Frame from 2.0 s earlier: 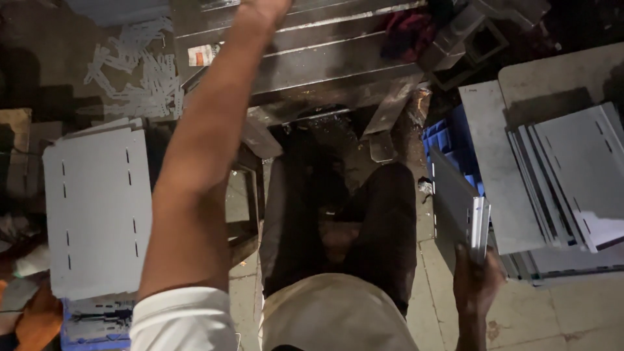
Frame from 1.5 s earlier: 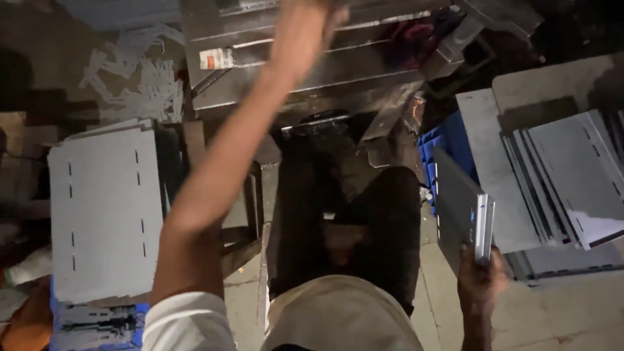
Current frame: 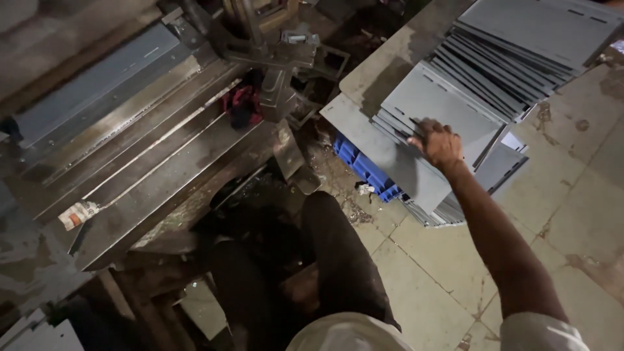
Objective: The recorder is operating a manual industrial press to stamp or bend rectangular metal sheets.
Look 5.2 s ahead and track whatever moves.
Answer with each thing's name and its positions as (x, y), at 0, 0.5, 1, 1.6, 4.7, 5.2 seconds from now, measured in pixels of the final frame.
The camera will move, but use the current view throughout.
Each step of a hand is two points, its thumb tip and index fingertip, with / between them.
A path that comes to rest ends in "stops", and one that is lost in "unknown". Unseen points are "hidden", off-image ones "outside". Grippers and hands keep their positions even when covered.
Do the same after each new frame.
grey slotted metal sheet: (447, 115) (433, 121) (433, 121) (433, 121) hidden hidden
grey slotted metal sheet: (97, 86) (97, 86) (100, 84) (311, 138) (440, 134) (439, 116)
grey slotted metal sheet: hidden hidden (132, 342) (117, 209) hidden (81, 77)
right hand: (414, 138)/(425, 121) (381, 142)/(394, 123) (110, 142)/(85, 91) (322, 195)/(327, 185) (432, 152)/(424, 138) (393, 134)/(409, 113)

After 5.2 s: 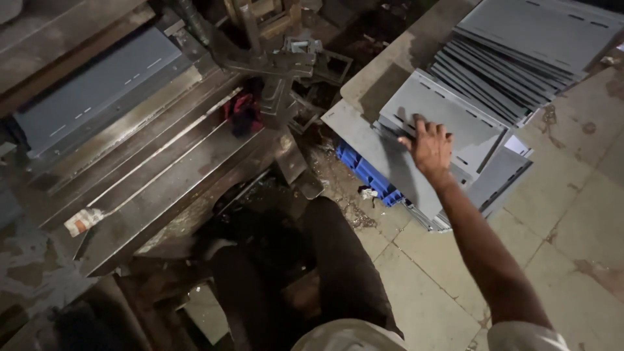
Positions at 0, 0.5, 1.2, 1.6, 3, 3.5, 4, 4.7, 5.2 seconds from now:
grey slotted metal sheet: (445, 122) (417, 128) (417, 128) (417, 128) (417, 128) (417, 128) (417, 128) (417, 128) hidden
grey slotted metal sheet: (97, 90) (97, 90) (244, 151) (372, 185) (350, 209) (360, 208) (352, 208) (343, 205) (453, 121)
grey slotted metal sheet: hidden outside (88, 267) (115, 127) hidden (82, 91) stops
right hand: (399, 140)/(415, 119) (161, 164)/(159, 140) (274, 201)/(262, 187) (386, 222)/(394, 222) (372, 243)/(384, 244) (379, 241)/(391, 239) (370, 229)/(378, 218) (367, 232)/(371, 219) (447, 137)/(435, 122)

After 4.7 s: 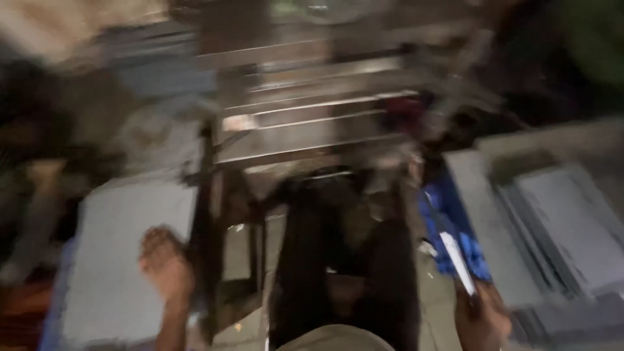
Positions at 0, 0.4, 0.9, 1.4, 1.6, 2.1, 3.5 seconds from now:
grey slotted metal sheet: (451, 249) (613, 244) (591, 231) (568, 223) stops
grey slotted metal sheet: (323, 48) (323, 48) (323, 48) (323, 48) (320, 52) (443, 184) (447, 255)
grey slotted metal sheet: (127, 258) hidden hidden hidden (228, 213) (295, 120) (324, 71)
right hand: (458, 285)/(469, 276) (599, 254)/(593, 234) (514, 221)/(539, 213) (332, 98)/(343, 63) (318, 92)/(321, 54) (449, 232)/(462, 220) (451, 285)/(463, 288)

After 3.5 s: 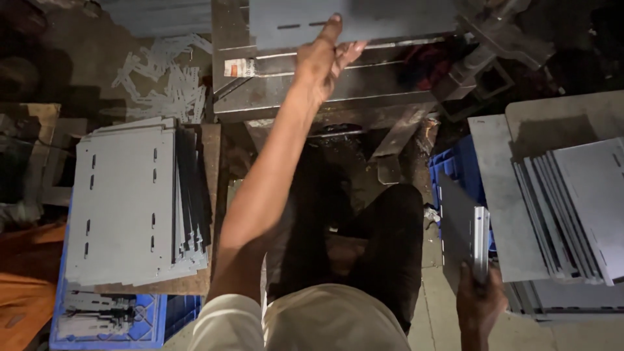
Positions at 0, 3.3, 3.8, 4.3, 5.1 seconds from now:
grey slotted metal sheet: (463, 234) (593, 252) outside (592, 202) (592, 202)
grey slotted metal sheet: (351, 15) outside outside outside (385, 90)
grey slotted metal sheet: (122, 207) hidden hidden (120, 137) (254, 137)
right hand: (464, 264)/(476, 268) (577, 269)/(584, 250) (583, 205)/(607, 193) (481, 146)/(500, 132) (409, 150)/(411, 130)

